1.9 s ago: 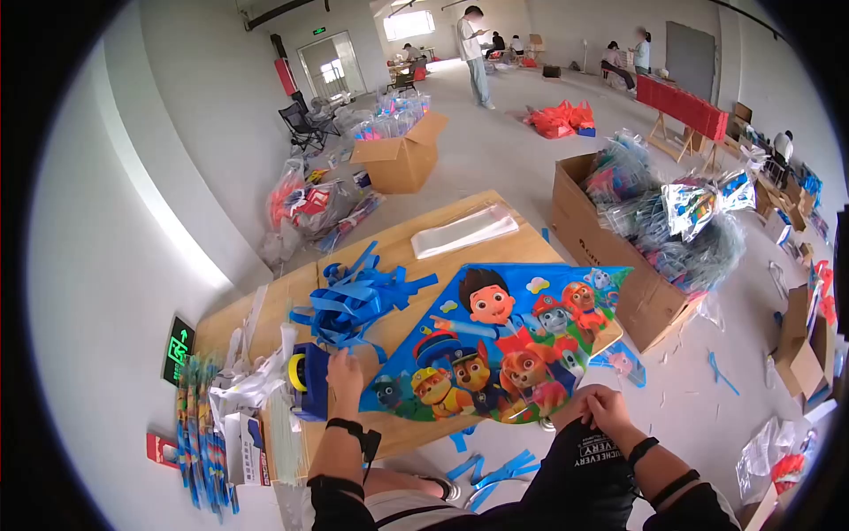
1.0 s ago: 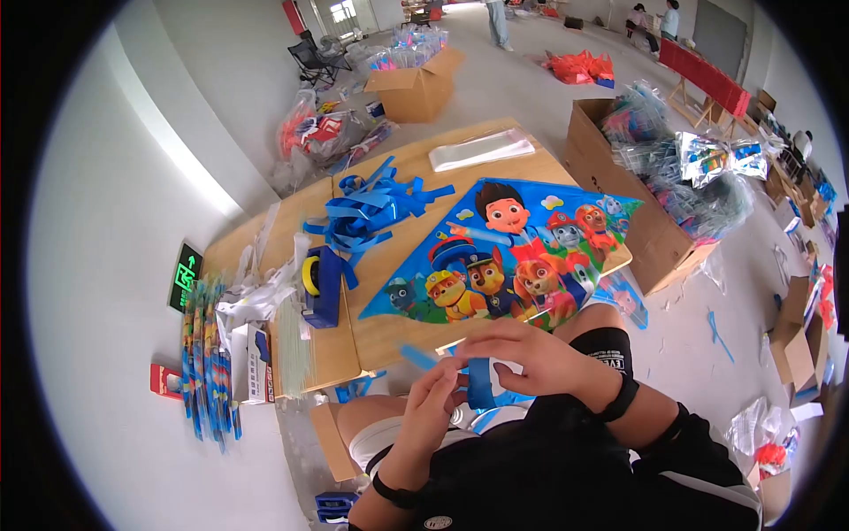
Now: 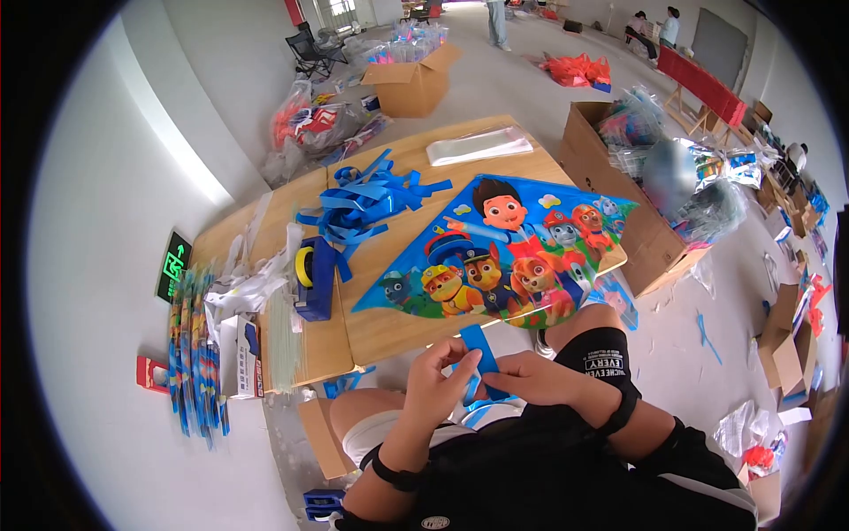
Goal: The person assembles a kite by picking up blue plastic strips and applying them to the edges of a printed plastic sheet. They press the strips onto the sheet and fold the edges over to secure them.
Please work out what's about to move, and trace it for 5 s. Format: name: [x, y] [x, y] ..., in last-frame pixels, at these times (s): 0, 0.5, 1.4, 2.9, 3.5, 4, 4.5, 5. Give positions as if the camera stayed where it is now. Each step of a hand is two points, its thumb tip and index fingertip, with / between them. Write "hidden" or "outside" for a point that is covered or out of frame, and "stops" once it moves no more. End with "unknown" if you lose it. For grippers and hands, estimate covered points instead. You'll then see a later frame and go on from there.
blue plastic strip: [480, 356] [486, 343] [554, 341] [540, 363] [500, 367] [491, 385] [489, 378] [489, 377]
left hand: [477, 361]/[471, 356] [458, 355]/[452, 342] [285, 283]/[306, 298] [326, 335]/[348, 334] [487, 369]/[479, 352] [480, 372]/[476, 352] [486, 377]/[460, 316] [480, 373]/[458, 324]
right hand: [487, 378]/[483, 390] [493, 349]/[496, 344] [574, 353]/[577, 347] [547, 370]/[550, 363] [515, 376]/[513, 374] [510, 389]/[510, 383] [503, 381]/[504, 373] [505, 375]/[501, 374]

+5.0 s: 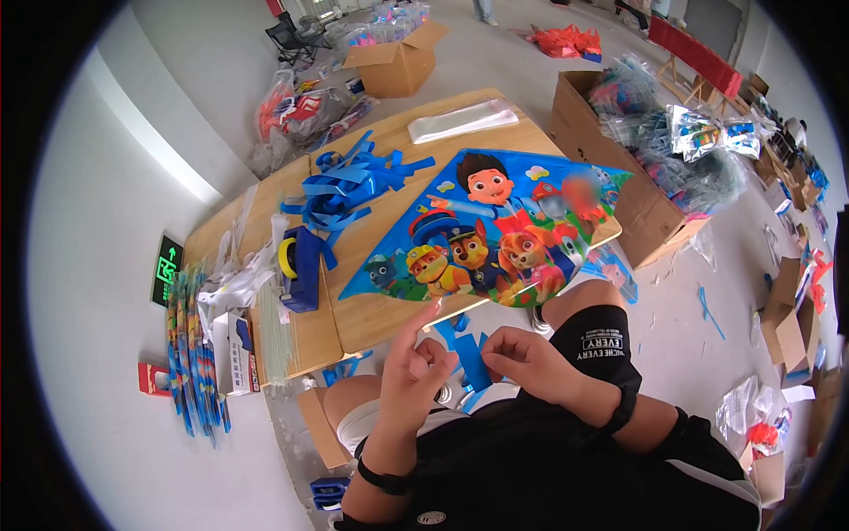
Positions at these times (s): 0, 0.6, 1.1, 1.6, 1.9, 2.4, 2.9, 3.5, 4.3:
blue plastic strip: [472, 362] [496, 322] hidden hidden hidden hidden hidden [472, 376] [448, 377]
left hand: [457, 361]/[432, 309] [388, 358]/[386, 331] [367, 355]/[363, 332] [389, 300]/[375, 282] [395, 266]/[390, 256] [391, 273]/[388, 261] [394, 307]/[365, 288] [454, 410]/[388, 327] [468, 394]/[405, 332]
right hand: [485, 362]/[482, 361] [538, 306]/[533, 306] [524, 345]/[519, 338] [483, 320]/[486, 314] [468, 361]/[471, 357] [463, 395]/[463, 393] [488, 375]/[490, 375] [512, 324]/[480, 287] [479, 404]/[457, 382]

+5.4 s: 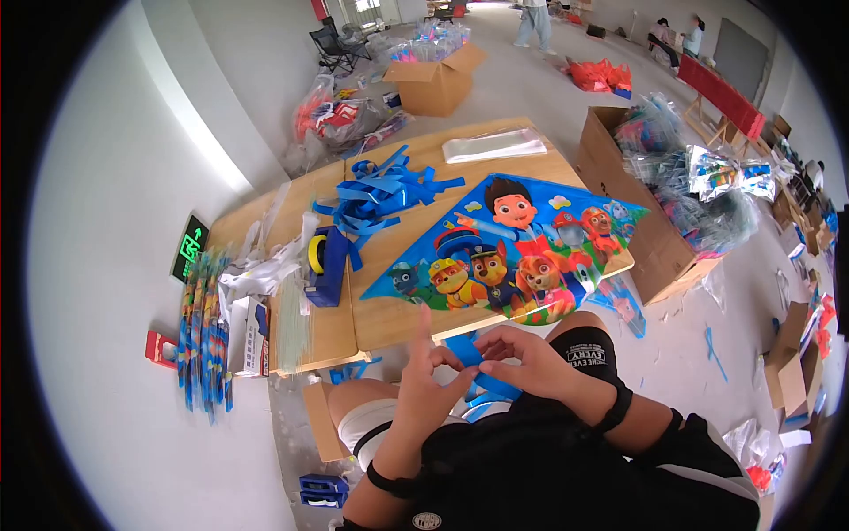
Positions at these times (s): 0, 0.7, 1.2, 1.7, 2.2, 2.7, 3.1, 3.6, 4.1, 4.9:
blue plastic strip: [478, 365] [509, 357] [495, 362] [514, 387] [503, 391] [496, 375] stops
left hand: [469, 369]/[418, 310] [467, 356]/[466, 342] [461, 359]/[450, 344] [461, 411]/[459, 406] [465, 375]/[464, 356] [456, 355]/[478, 342] [457, 351]/[476, 340] [450, 346]/[471, 340] stops
right hand: [482, 367]/[481, 354] [512, 359]/[505, 361] [499, 370]/[492, 368] [526, 395]/[495, 401] [510, 397]/[514, 395] [497, 372]/[504, 370] [496, 372]/[502, 373] stops

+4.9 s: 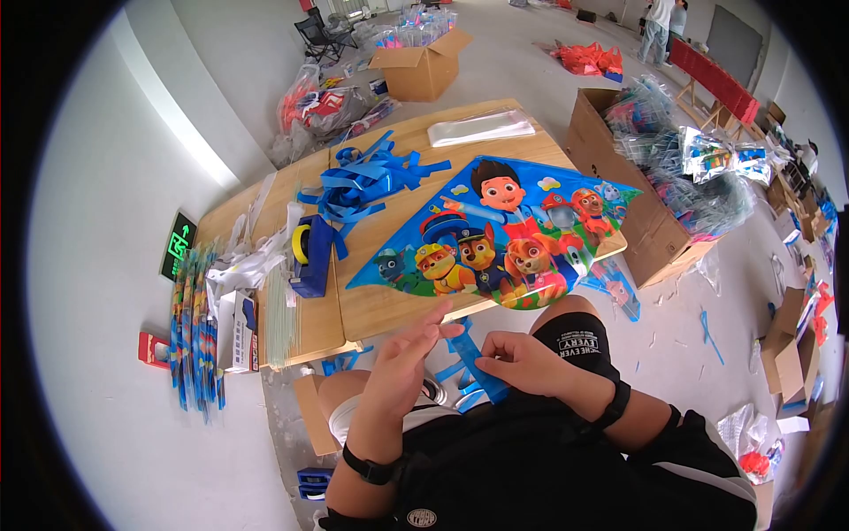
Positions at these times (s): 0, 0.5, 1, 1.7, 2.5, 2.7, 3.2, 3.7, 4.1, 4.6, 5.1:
blue plastic strip: [476, 364] [474, 365] [472, 366] [432, 355] [296, 322] [240, 320] [261, 329] [274, 322] [313, 304] [320, 299] [321, 295]
left hand: [432, 329]/[454, 328] [430, 327]/[452, 326] [438, 335]/[450, 326] [467, 358]/[461, 333] [434, 332]/[431, 328] [416, 336]/[421, 334] [421, 340]/[412, 342] [399, 329]/[402, 332] [380, 327]/[386, 335] stops

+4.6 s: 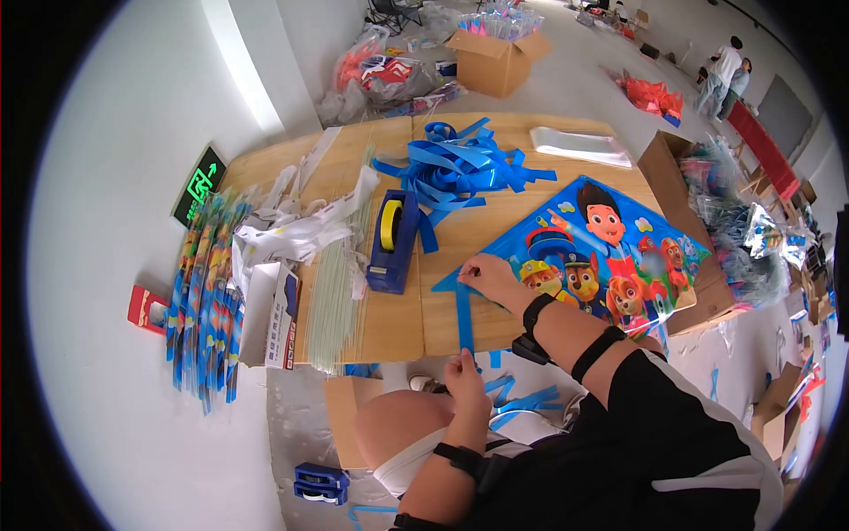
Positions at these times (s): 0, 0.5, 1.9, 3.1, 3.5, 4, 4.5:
blue plastic strip: [464, 321] [467, 318] [465, 328] [520, 344] stops
blue cartoon-printed kite sheet: [597, 258] [597, 258] [597, 258] [603, 265] [598, 269] [579, 279] [576, 282]
left hand: [463, 348]/[468, 357] [464, 348]/[469, 358] [464, 347]/[465, 358] [561, 338]/[558, 303] [549, 348]/[543, 311] [507, 326]/[499, 303] [407, 310]/[397, 299]
right hand: [460, 280]/[463, 277] [460, 279]/[465, 276] [464, 320]/[457, 283] [636, 351]/[640, 322] [651, 342]/[655, 318] stops

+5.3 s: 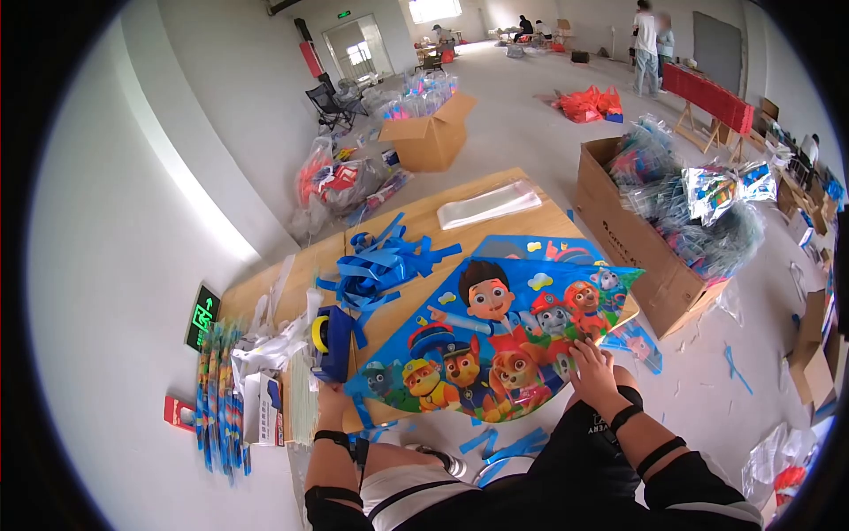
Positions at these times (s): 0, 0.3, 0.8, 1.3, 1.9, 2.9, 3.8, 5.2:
blue cartoon-printed kite sheet: [491, 339] [486, 340] [478, 338] stops
left hand: [343, 387]/[339, 386] [339, 387]/[340, 385] [440, 433]/[441, 410] [466, 426]/[450, 395] [457, 429]/[448, 400] [371, 322]/[371, 314] [403, 280]/[407, 268] [382, 276]/[383, 276]
right hand: [573, 373]/[573, 349] [571, 374]/[569, 352] [548, 382]/[540, 358] [556, 382]/[553, 355] [556, 377]/[552, 354] [625, 370]/[617, 379] [623, 361]/[616, 373] [619, 356]/[613, 368]

